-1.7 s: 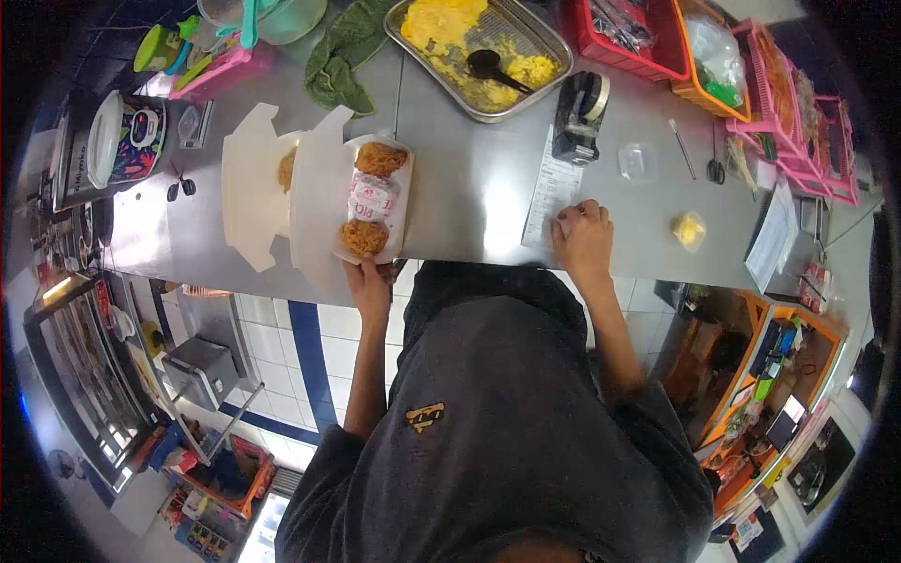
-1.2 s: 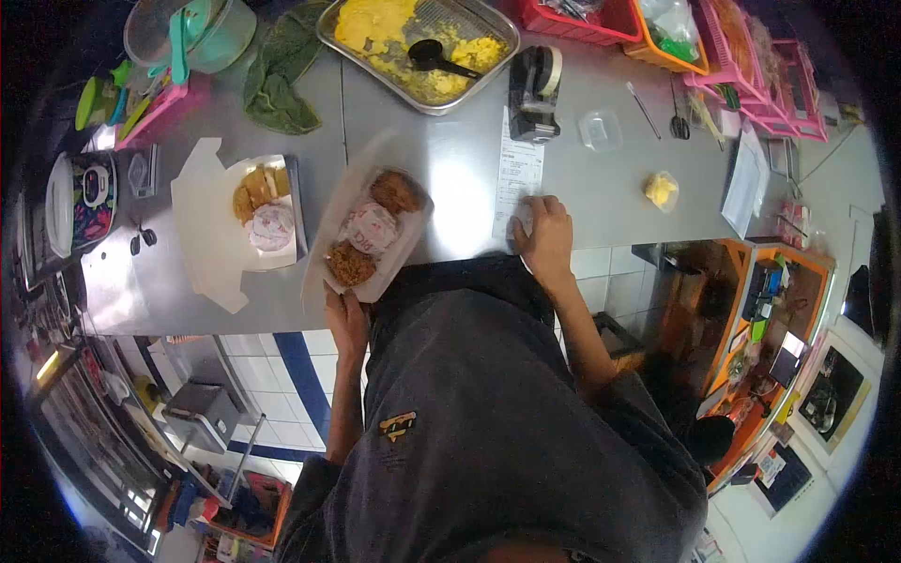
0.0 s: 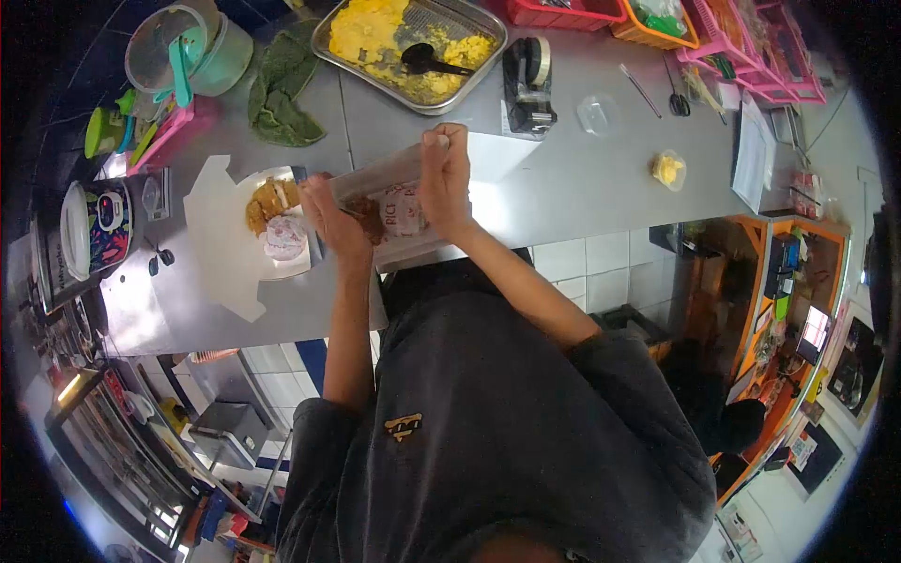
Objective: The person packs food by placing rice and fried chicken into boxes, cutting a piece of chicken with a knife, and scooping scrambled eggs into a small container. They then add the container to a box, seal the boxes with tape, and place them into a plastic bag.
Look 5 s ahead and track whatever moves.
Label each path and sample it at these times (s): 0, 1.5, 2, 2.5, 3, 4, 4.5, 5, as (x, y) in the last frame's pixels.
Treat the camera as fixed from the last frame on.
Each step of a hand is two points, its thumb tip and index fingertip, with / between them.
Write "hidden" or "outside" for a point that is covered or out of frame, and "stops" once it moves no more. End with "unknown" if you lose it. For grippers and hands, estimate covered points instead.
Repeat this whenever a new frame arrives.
printed meal box with two chicken pieces and rice: (393, 211) (404, 219) (405, 227) (404, 225) (406, 232) (407, 236) (417, 229) (407, 225)
paper receipt: (498, 155) (524, 155) (494, 155) stops
left hand: (313, 179)/(329, 176) (341, 232)/(344, 209) (347, 230)/(340, 212) (342, 226)/(340, 221) (345, 234)/(341, 213) (344, 239)/(339, 221) (340, 230)/(341, 220) (335, 227)/(341, 227)
right hand: (429, 136)/(429, 136) (511, 168)/(505, 177) (459, 203)/(465, 183) (462, 189)/(466, 185) (463, 205)/(464, 181) (457, 209)/(453, 190) (465, 178)/(471, 187) (464, 184)/(462, 182)

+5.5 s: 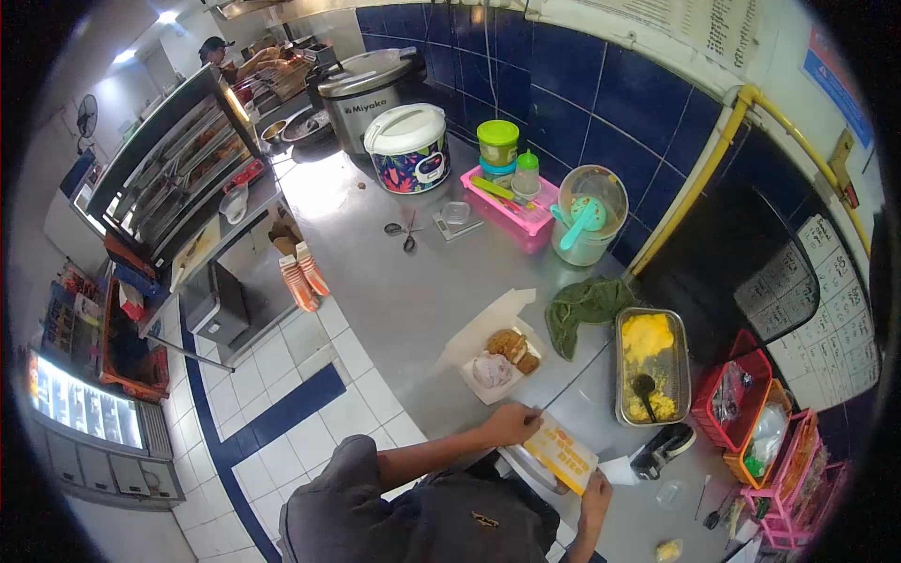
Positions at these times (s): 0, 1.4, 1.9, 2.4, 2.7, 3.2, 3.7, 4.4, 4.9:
left hand: (540, 417)/(539, 411) (533, 425)/(541, 419) (548, 423)/(539, 420) (544, 423)/(532, 425) (541, 419)/(540, 416) (550, 445)/(571, 423) (530, 462)/(574, 442) (535, 466)/(572, 439) (541, 469)/(571, 465)
right hand: (595, 468)/(588, 463) (588, 476)/(594, 463) (589, 475)/(595, 461) (588, 475)/(595, 461) (587, 475)/(592, 461) (589, 479)/(598, 469) (561, 487)/(588, 475) (554, 485)/(583, 476) (570, 490)/(580, 477)

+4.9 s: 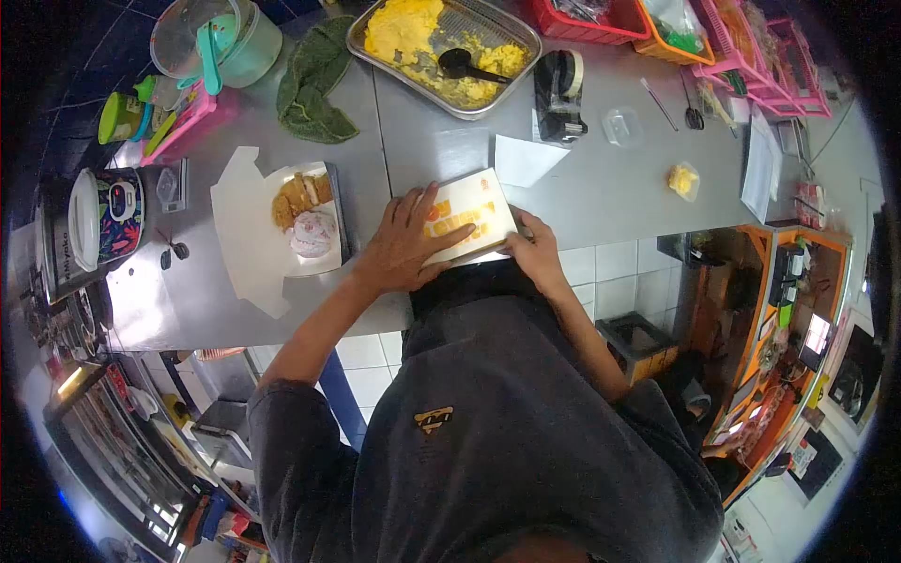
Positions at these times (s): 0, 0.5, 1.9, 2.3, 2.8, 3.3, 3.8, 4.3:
printed meal box with two chicken pieces and rice: (462, 220) (463, 220) (462, 207) (460, 203) stops
strip of clear tape: hidden hidden (561, 141) (562, 140) (476, 244) (475, 243) (480, 246) (471, 241)
left hand: (451, 258)/(471, 221) (450, 258)/(476, 223) (459, 249)/(476, 209) (462, 247)/(477, 206) (462, 244)/(467, 198) stops
right hand: (510, 232)/(506, 207) (514, 226)/(506, 209) (564, 137)/(564, 144) (563, 137)/(565, 142) (478, 239)/(480, 241) (476, 235)/(479, 240) (484, 248)/(488, 251) (472, 232)/(475, 246)

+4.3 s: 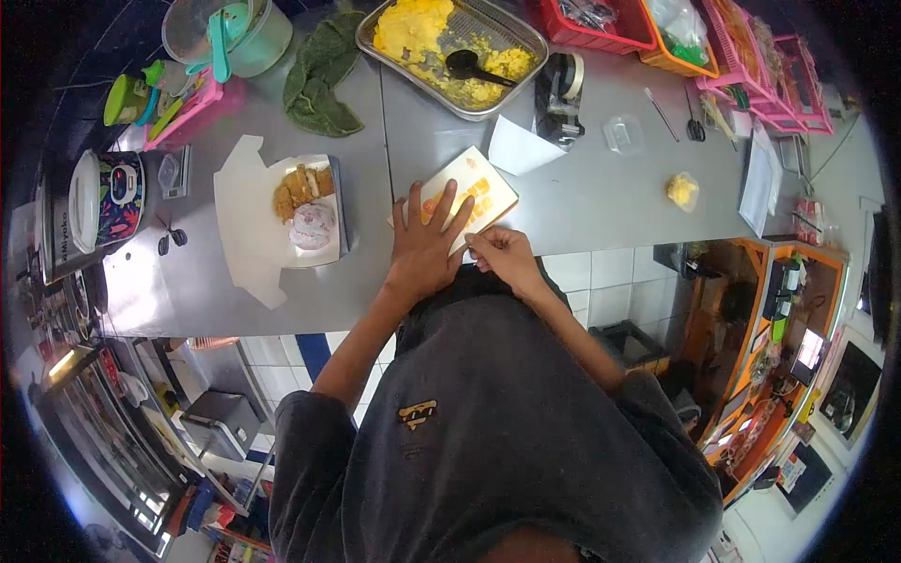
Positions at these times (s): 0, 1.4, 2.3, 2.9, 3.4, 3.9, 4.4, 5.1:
printed meal box with two chicken pieces and rice: (460, 198) (594, 219) (686, 186) stops
open meal box with sliced chicken and rice: (300, 213) (300, 213) (300, 213) (313, 225) (378, 207) (384, 195) stops
paper receipt: (521, 148) (521, 148) (525, 162) (543, 179) (543, 180) (546, 179) (544, 180) (535, 177)
small clear container of scrambled egg: (681, 190) (699, 187) (722, 190) stops
left hand: (458, 244)/(470, 197) (587, 251)/(615, 221) (319, 270)/(311, 276) (313, 275)/(309, 265) (359, 252)/(361, 245) (494, 249)/(494, 230) (527, 237)/(532, 220) (516, 172)/(509, 161)
right hand: (470, 232)/(473, 245) (686, 181)/(710, 174) (555, 180)/(548, 151) (551, 208)/(561, 189) (547, 217)/(563, 193) (552, 217)/(561, 204) (505, 60)/(511, 45) (487, 68)/(489, 56)

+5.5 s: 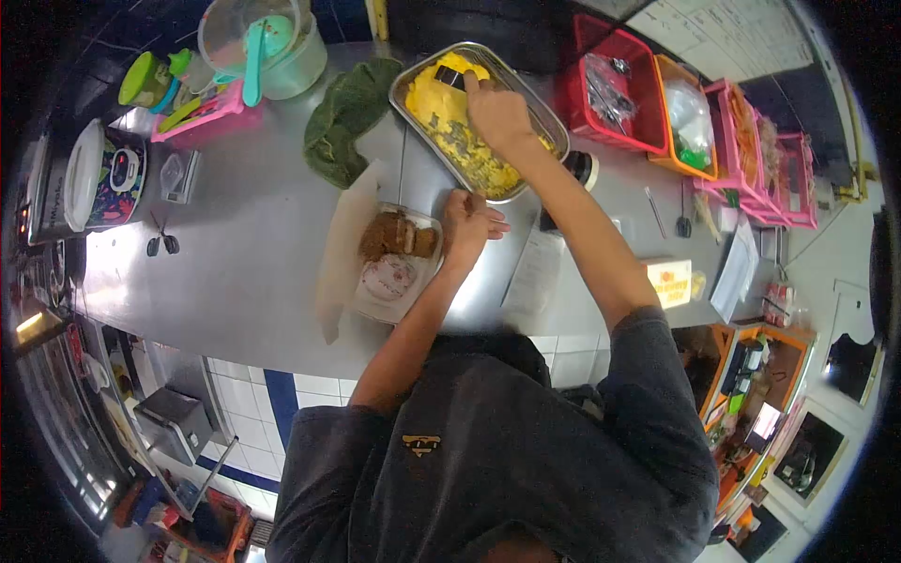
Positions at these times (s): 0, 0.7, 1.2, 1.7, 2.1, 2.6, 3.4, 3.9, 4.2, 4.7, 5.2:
black serving spoon: (456, 80) (425, 104) (476, 133) (491, 142) (424, 227) (488, 154) (496, 155) stops
left hand: (481, 186)/(479, 195) (476, 188)/(469, 183) (474, 186)/(468, 180) (485, 211)/(472, 197) (496, 315)/(494, 314) (493, 314)/(492, 313) (500, 299)/(497, 304) (494, 295)/(488, 304) stops
right hand: (478, 97)/(475, 79) (443, 108)/(438, 93) (477, 141)/(482, 133) (489, 147)/(502, 159) (449, 253)/(438, 221) (493, 188)/(496, 153) (627, 98)/(629, 85) (642, 90)/(645, 84) (641, 81)/(649, 73) (692, 112)/(693, 104) (772, 171)/(773, 172)

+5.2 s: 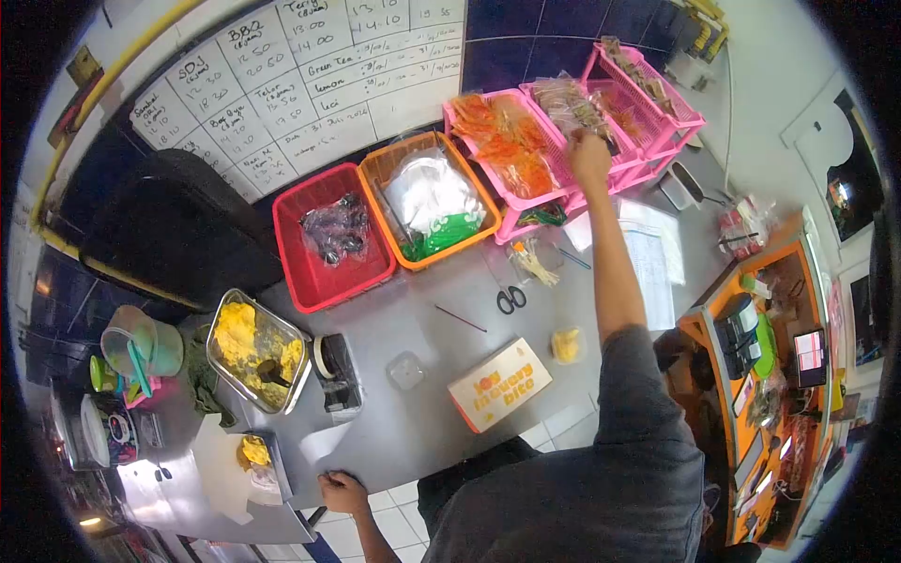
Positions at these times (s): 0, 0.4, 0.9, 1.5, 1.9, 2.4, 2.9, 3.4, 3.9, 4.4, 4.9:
paper receipt: (324, 443) (347, 445) (332, 448) (327, 435) stops
small clear condiment packet: (586, 127) (456, 251) (260, 452) (350, 535) hidden hidden hidden hidden hidden hidden hidden
left hand: (332, 470)/(332, 476) (338, 473)/(334, 478) (326, 480)/(328, 484) (461, 539)/(463, 539) (484, 542)/(488, 541) (484, 516)/(486, 515) (484, 512)/(486, 512) (489, 512)/(490, 512) (488, 515)/(489, 516) (494, 518)/(493, 519) (540, 476)/(533, 475)
right hand: (570, 135)/(575, 133) (587, 148)/(588, 143) (264, 449)/(261, 444) (347, 530)/(349, 526) (476, 435)/(476, 433) (416, 411)/(414, 402) (418, 415)/(420, 408) (463, 431)/(458, 420) (556, 439)/(562, 434) (607, 337)/(610, 332) (612, 321)/(611, 322)

